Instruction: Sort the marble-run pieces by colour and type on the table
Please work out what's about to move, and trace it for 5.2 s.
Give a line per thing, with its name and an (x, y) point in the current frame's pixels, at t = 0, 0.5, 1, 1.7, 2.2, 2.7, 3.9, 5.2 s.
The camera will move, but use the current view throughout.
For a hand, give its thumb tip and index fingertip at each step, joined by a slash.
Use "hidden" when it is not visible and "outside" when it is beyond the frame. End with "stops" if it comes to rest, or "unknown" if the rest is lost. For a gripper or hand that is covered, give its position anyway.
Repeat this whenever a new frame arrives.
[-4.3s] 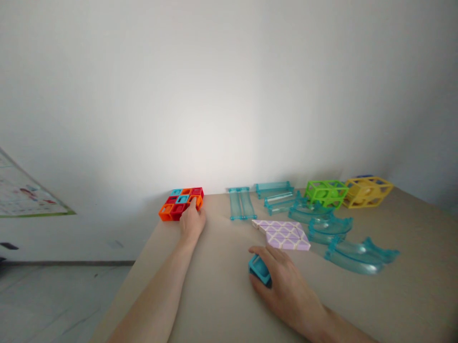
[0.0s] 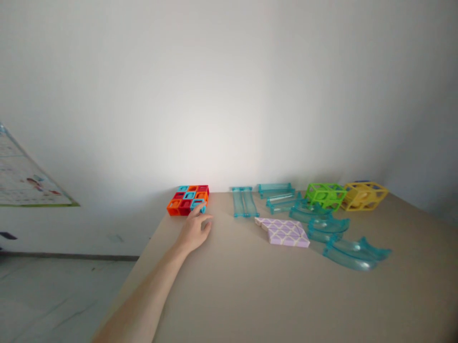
green cube: hidden hidden hidden hidden hidden (278, 190) (242, 237) (242, 243)
green cube: hidden hidden hidden hidden hidden (279, 199) (241, 263) (240, 267)
green cube: hidden hidden hidden hidden hidden (306, 196) (263, 266) (262, 270)
green cube: hidden hidden hidden hidden hidden (302, 185) (263, 240) (263, 245)
left hand: (207, 222)/(213, 217) (207, 220)/(213, 217) (231, 230)/(237, 232) (238, 231)/(244, 234) (238, 230)/(243, 234) (239, 222)/(246, 226) (248, 237)/(238, 228) (250, 254)/(249, 235)

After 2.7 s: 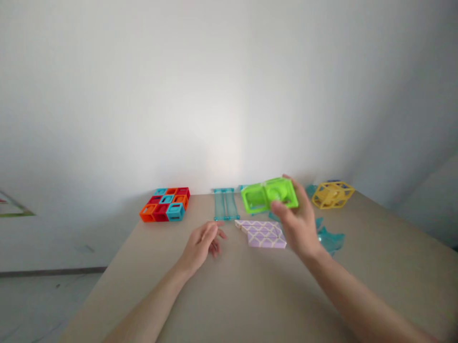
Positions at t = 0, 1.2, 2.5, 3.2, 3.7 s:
green cube: (255, 191) (220, 241) stops
green cube: (256, 201) (217, 270) stops
green cube: (281, 197) (239, 271) stops
green cube: (278, 186) (241, 243) stops
left hand: (217, 226)/(226, 229) (225, 242)/(216, 233) (227, 260)/(227, 239) (226, 245)/(223, 233) (225, 240)/(221, 233)
right hand: (272, 202)/(285, 176) (228, 261)/(228, 237) (227, 271)/(231, 245) (226, 268)/(228, 240) (227, 267)/(227, 242)

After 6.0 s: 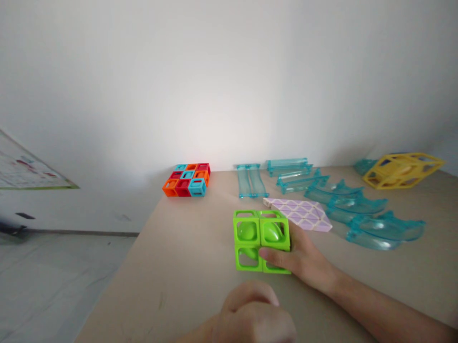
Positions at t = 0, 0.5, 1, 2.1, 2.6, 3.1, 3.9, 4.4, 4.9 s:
green cube: (246, 228) (245, 227) (245, 226) (248, 225) (239, 220) (252, 224) (251, 229) (240, 225) (245, 234)
green cube: (248, 258) (247, 258) (246, 248) (251, 255) (245, 249) (258, 252) (256, 265) (247, 261) (248, 268)
green cube: (276, 260) (275, 259) (275, 260) (277, 259) (271, 248) (283, 249) hidden hidden hidden
green cube: (274, 229) (273, 228) (273, 228) (274, 227) (264, 219) (275, 221) hidden hidden hidden
yellow cube: hidden hidden hidden hidden hidden hidden (286, 233) (278, 231) (274, 243)
yellow cube: hidden hidden hidden hidden hidden hidden (283, 271) (270, 267) (269, 277)
right hand: (258, 249)/(259, 224) (259, 248)/(259, 223) (260, 248)/(258, 223) (262, 245)/(262, 218) (391, 156)/(417, 144) (456, 153)/outside (302, 207)/(293, 215) (300, 229)/(281, 211) (295, 243)/(280, 221)

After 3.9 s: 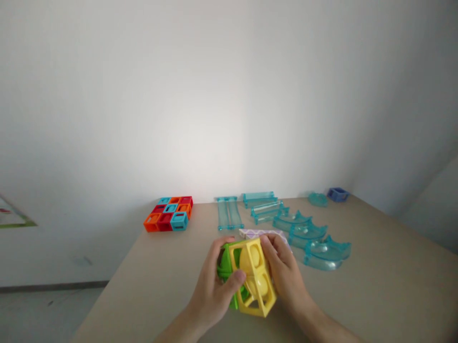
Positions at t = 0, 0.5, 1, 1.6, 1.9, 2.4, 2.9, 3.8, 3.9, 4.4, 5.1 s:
green cube: (225, 259) (217, 256) (221, 265) (231, 263) (231, 265) (232, 265) (233, 265) (228, 266) (221, 264) (185, 234) (166, 238)
green cube: (229, 293) (221, 291) (222, 298) hidden hidden hidden hidden (222, 289) (224, 282) (230, 275) (230, 276)
yellow cube: (242, 257) (239, 256) (237, 266) (200, 237) (209, 249) (205, 260) (153, 243) (147, 245) stops
yellow cube: (250, 296) (240, 294) (239, 304) (238, 304) (238, 306) (239, 307) (238, 305) (237, 310) (237, 312) (240, 304) (241, 307)
yellow cube: (266, 294) (268, 289) (267, 299) (266, 303) (267, 305) (268, 304) (266, 304) (265, 307) (267, 309) (269, 301) (269, 304)
yellow cube: (255, 255) (261, 256) (258, 262) stops
left hand: (242, 270)/(234, 244) (226, 248)/(227, 247) (228, 256)/(234, 253) (199, 234)/(199, 226) (203, 249)/(210, 228) (206, 251)/(212, 249) (157, 231)/(153, 231) (221, 256)/(229, 250) (219, 253)/(228, 251) (185, 237)/(184, 227) (163, 243)/(165, 242)
right hand: (262, 237)/(259, 244) (260, 255)/(249, 241) (255, 267)/(249, 250) (255, 272)/(250, 250) (255, 273)/(251, 249) (255, 272)/(250, 250) (253, 271)/(250, 249) (253, 278)/(248, 251) (253, 278)/(247, 251) (256, 271)/(252, 247) (255, 273)/(250, 249)

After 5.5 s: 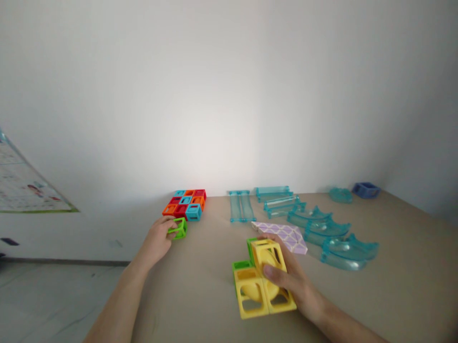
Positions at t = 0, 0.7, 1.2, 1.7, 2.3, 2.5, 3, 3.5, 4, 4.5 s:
green cube: (241, 266) (241, 265) (241, 264) (241, 264) (242, 258) (236, 267) (233, 277) (229, 265) (200, 229) (190, 231)
yellow cube: (251, 294) (250, 294) (251, 293) (251, 293) (253, 285) (251, 287) (252, 288) (254, 278) (254, 280) (254, 283)
yellow cube: (280, 294) (279, 294) (280, 293) (280, 293) (280, 290) (281, 291) (282, 288) (282, 281) (282, 283) (282, 285)
yellow cube: (269, 257) (268, 256) (269, 257) (269, 256) (273, 254) stops
left hand: (173, 232)/(178, 233) (166, 235)/(176, 233) (168, 235)/(181, 221) unknown
right hand: (266, 264)/(261, 241) (266, 265)/(262, 240) (267, 264)/(262, 240) (267, 264)/(263, 239) (271, 263)/(267, 236) (273, 261)/(266, 237) (272, 253)/(260, 235) (274, 248)/(265, 235) (274, 250)/(265, 237) (273, 252)/(264, 237)

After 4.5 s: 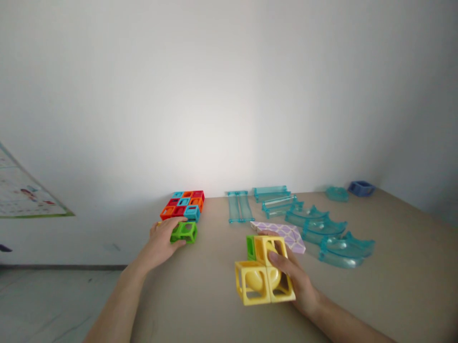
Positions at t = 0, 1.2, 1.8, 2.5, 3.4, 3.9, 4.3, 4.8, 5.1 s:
green cube: hidden hidden hidden (248, 257) (250, 256) (250, 256) (248, 258) (235, 271) (198, 243)
green cube: (251, 247) (259, 232) (259, 233) (259, 236) (262, 235) (262, 235) (260, 236) (250, 247) (250, 246)
yellow cube: (253, 283) (164, 224) (157, 249) (154, 242) stops
yellow cube: (281, 285) (265, 286) (267, 286) (258, 282) (194, 243) (172, 239) (172, 236) (170, 244) hidden
yellow cube: (271, 251) (264, 252) (266, 252) (268, 253) (270, 253) (270, 252) (271, 253) (270, 258) (270, 261)
left hand: (184, 238)/(186, 222) (170, 219)/(163, 227) (161, 242)/(154, 255) (222, 258)/(216, 255) (196, 235)/(191, 247) (177, 237)/(169, 242) (183, 231)/(177, 232) (235, 276)/(240, 251) (201, 236)/(196, 235)
right hand: (271, 252)/(262, 237) (258, 259)/(265, 236) (259, 259)/(265, 238) (258, 258)/(267, 243) (262, 251)/(269, 249) (262, 252)/(269, 249) (263, 253)/(266, 252) (267, 259)/(257, 254) (267, 259)/(263, 262)

